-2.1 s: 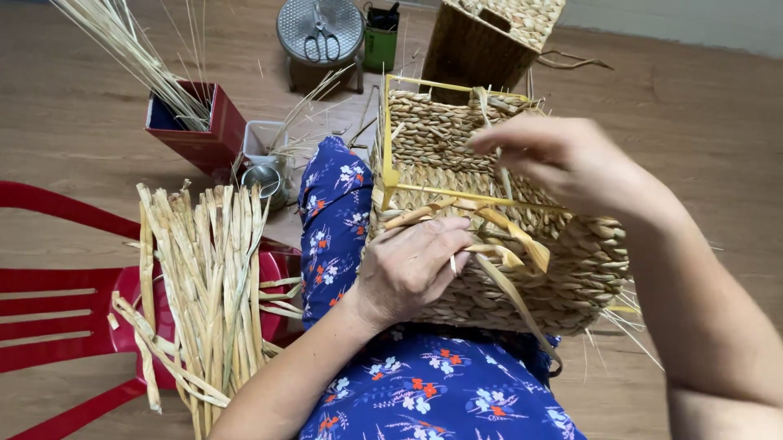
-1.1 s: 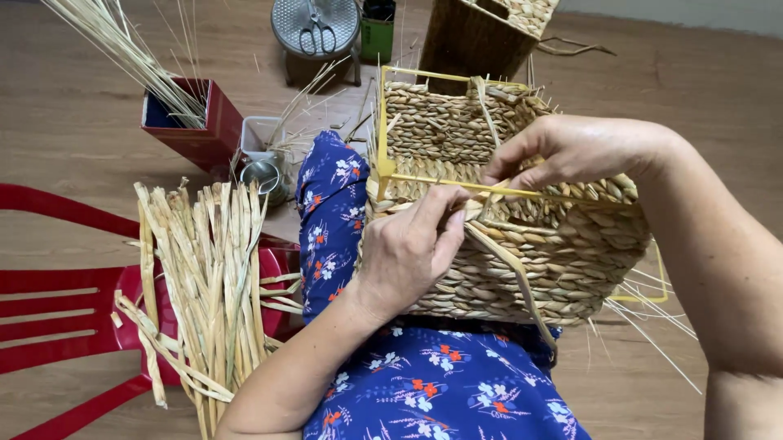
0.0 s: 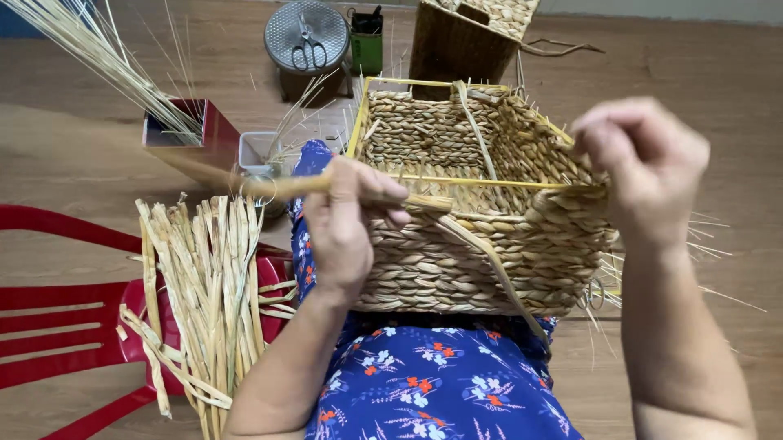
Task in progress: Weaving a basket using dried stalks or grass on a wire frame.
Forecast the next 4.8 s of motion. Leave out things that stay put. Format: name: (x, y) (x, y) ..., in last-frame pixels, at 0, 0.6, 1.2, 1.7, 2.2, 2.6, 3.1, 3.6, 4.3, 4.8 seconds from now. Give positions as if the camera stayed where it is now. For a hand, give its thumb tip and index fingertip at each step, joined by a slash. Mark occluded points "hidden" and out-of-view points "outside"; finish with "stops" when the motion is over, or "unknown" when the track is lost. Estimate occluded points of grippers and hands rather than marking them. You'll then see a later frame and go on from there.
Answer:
golden dried stalk: (288, 186) (233, 186) (231, 202) (401, 331) (382, 323) (389, 319) (400, 325) stops
pale dried stalk: (502, 275) (463, 214) (458, 189) (621, 246) (435, 184) (432, 188) (435, 193) stops
left hand: (348, 172)/(384, 187) (368, 185)/(384, 179) (370, 183)/(401, 175) (441, 308)/(458, 286) (430, 218)/(433, 195) (420, 200)/(416, 178) (428, 197)/(421, 188) (419, 204)/(420, 183) (425, 234)/(434, 212) (429, 216)/(430, 201)
right hand: (593, 127)/(582, 131) (479, 221)/(490, 213) (479, 181)/(478, 158) (451, 178)/(460, 171) (464, 186)/(418, 136) (452, 180)/(418, 142) (453, 201)/(439, 147) (454, 186)/(442, 159) (475, 180)/(459, 159) (481, 190)/(460, 168)

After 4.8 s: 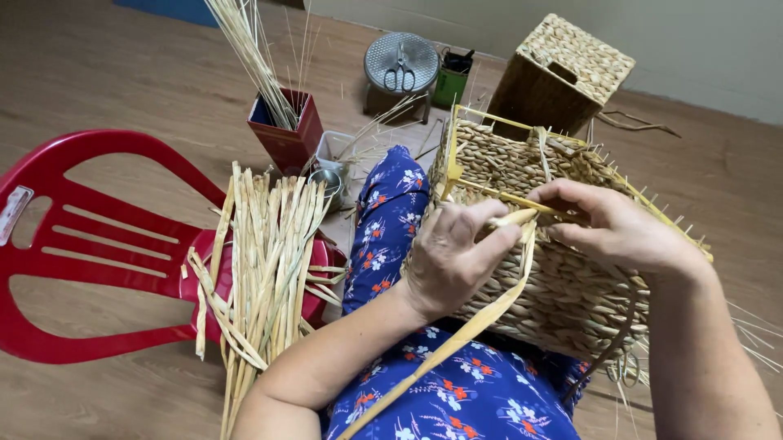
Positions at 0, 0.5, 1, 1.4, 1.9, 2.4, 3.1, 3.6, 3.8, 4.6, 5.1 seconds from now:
woven basket on yellow wire frame: (553, 238) (553, 237) (547, 234) (548, 240) (550, 240) (563, 237) (550, 233) (559, 229) (558, 227) (565, 228) (556, 226)
golden dried stalk: (462, 337) (462, 337) (462, 337) (462, 337) (462, 337) (462, 337) (426, 189) (423, 216) (411, 202) (333, 185) (376, 203)
pale dried stalk: (514, 219) (514, 227) (507, 227) (522, 232) (475, 279) (370, 251) (485, 234) (441, 225) (473, 252) (475, 210) (433, 229)
left hand: (509, 238)/(516, 224) (491, 230)/(496, 221) (486, 236)/(483, 217) (496, 255)/(486, 237) (431, 334)/(417, 313) (288, 269)/(339, 242) (473, 246)/(481, 224) (510, 251)/(522, 226) (473, 223)/(462, 203) (466, 218)/(457, 204) (502, 206)/(512, 178)
right hand: (549, 230)/(532, 206) (546, 219)/(534, 192) (567, 191)/(559, 179) (565, 198)/(558, 188) (561, 203)/(552, 192) (564, 254)/(563, 233) (524, 222)/(527, 205) (521, 221)/(517, 207) (515, 233)/(511, 212) (496, 229)/(500, 205) (517, 222)/(516, 204)

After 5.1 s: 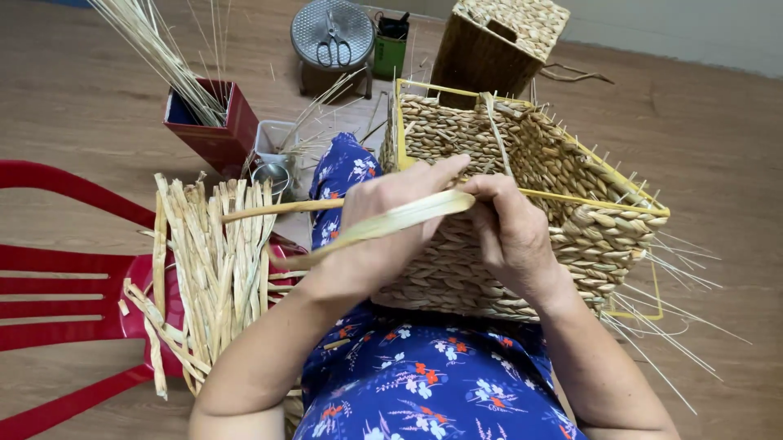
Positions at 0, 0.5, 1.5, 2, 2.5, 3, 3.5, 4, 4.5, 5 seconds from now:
golden dried stalk: (318, 205) (318, 214) (286, 124) (410, 159) (284, 172) (299, 172) (286, 152) (389, 216) (388, 225) (379, 233)
pale dried stalk: (385, 224) (327, 188) (384, 195) (416, 197) (372, 262) (416, 207) (322, 159) (336, 138) (353, 214) (352, 206)
left hand: (454, 193)/(461, 162) (421, 207)/(413, 181) (403, 247)/(370, 218) (435, 188)/(439, 172) (398, 195)/(381, 165) (399, 241)/(411, 178) (415, 257)/(379, 238) (393, 209)/(387, 195) (406, 185)/(420, 173) (403, 185)/(415, 181)
right hand: (473, 206)/(469, 188) (454, 198)/(446, 182) (438, 191)/(439, 179) (451, 190)/(454, 181) (436, 193)/(420, 175) (453, 180)/(455, 162) (425, 185)/(426, 172) (432, 184)/(438, 167) (440, 217)/(426, 177) (442, 228)/(423, 197)

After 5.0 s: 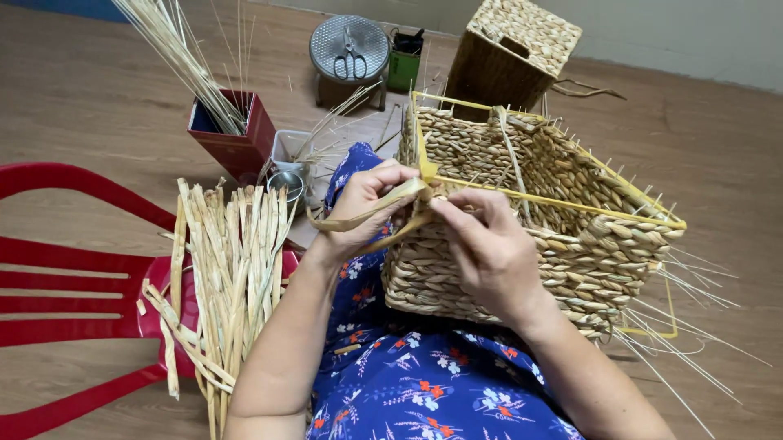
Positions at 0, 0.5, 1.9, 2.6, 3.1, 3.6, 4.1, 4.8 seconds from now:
golden dried stalk: (398, 233) (402, 260) (402, 260) (402, 260) (402, 260) (402, 260) (394, 232) (404, 178)
pale dried stalk: (367, 210) (372, 254) (426, 284) (410, 259) (296, 183) (297, 180) (343, 181) (412, 204)
left hand: (416, 190)/(427, 187) (420, 186)/(426, 185) (376, 177)/(380, 175) (366, 182)/(366, 178) (186, 159)/(217, 150) (330, 194)/(353, 186) (399, 261)/(383, 251) (414, 197)/(406, 198)
right hand: (454, 232)/(437, 202) (458, 233)/(446, 211) (619, 244)/(612, 243) (593, 255)/(594, 246) (543, 256)/(551, 229) (439, 206)/(433, 131) (430, 197)/(405, 130) (410, 203)/(423, 152)

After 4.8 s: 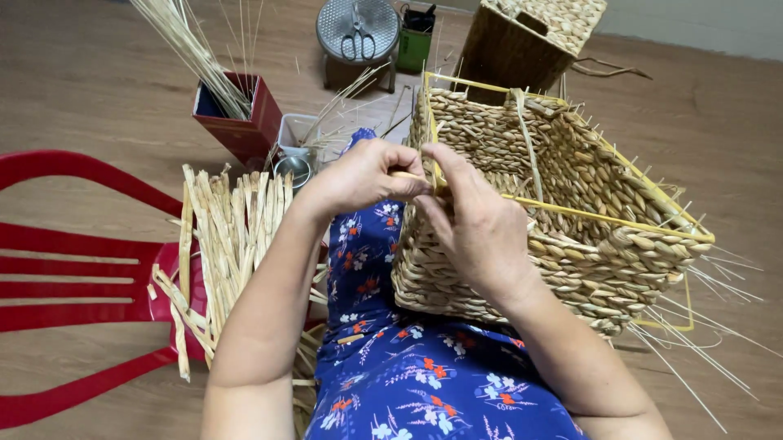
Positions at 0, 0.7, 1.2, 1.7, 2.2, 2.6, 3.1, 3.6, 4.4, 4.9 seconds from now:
woven basket on yellow wire frame: (538, 210) (558, 226) (462, 161) (462, 153) (480, 148) (502, 132) (500, 142) (491, 143) (497, 144) (505, 136)
golden dried stalk: (410, 178) (650, 160) (620, 129) (584, 140) (591, 118) (613, 100) (637, 108) (604, 119) (638, 119) (640, 112)
pale dried stalk: (422, 196) (545, 225) (560, 223) (560, 223) (560, 223) (560, 223) (560, 223) (591, 196) (560, 151) (496, 163)
left hand: (424, 189)/(416, 190) (358, 118)/(351, 104) (315, 139)/(321, 141) (337, 140)/(328, 136) (375, 99)/(360, 73) (602, 151)/(608, 144) (651, 147)/(660, 133) (635, 170)/(629, 120) (602, 136)/(611, 128) (591, 138)/(589, 120)
right hand: (419, 197)/(432, 144) outside (647, 152)/(650, 141) (624, 165)/(620, 158) (651, 145)/(654, 129) (641, 138)/(651, 127) (637, 147)/(637, 134) (637, 133)/(637, 120) (634, 138)/(635, 122) (621, 146)/(619, 128)

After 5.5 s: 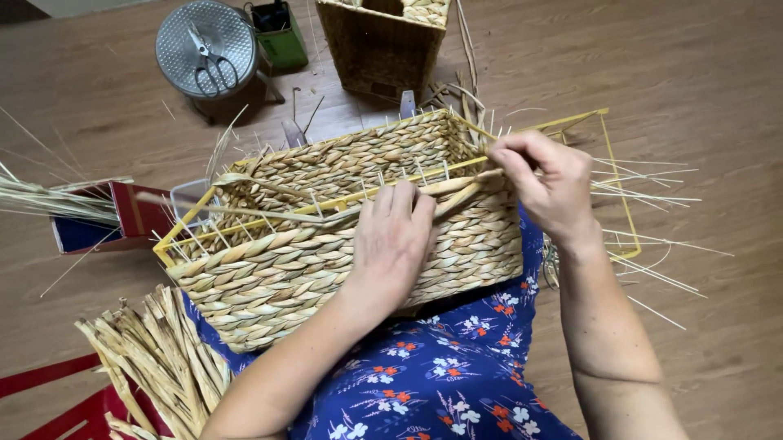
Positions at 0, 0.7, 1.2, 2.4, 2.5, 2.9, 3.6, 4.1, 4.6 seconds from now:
golden dried stalk: (455, 202) (426, 166) (427, 183) (437, 200) (446, 192) (385, 169) (434, 203) (432, 219) (384, 182)
pale dried stalk: (306, 218) (270, 219) (278, 219) (303, 228) (306, 226) (387, 197) (348, 216) (286, 227) (267, 199)
left hand: (435, 230)/(431, 203) (418, 188)/(419, 174) (462, 202)/(457, 194) (438, 293)/(426, 204) (423, 241)/(430, 183) (357, 179)/(342, 170) (453, 221)/(452, 213) (437, 243)/(400, 202) (369, 192)/(366, 172)
right hand: (498, 150)/(495, 143) (456, 180)/(459, 168) (459, 180)/(451, 171) (454, 174)/(452, 151) (477, 155)/(472, 142) (433, 178)/(436, 169) (443, 183)/(430, 173) (439, 174)/(437, 164) (417, 185)/(417, 174)

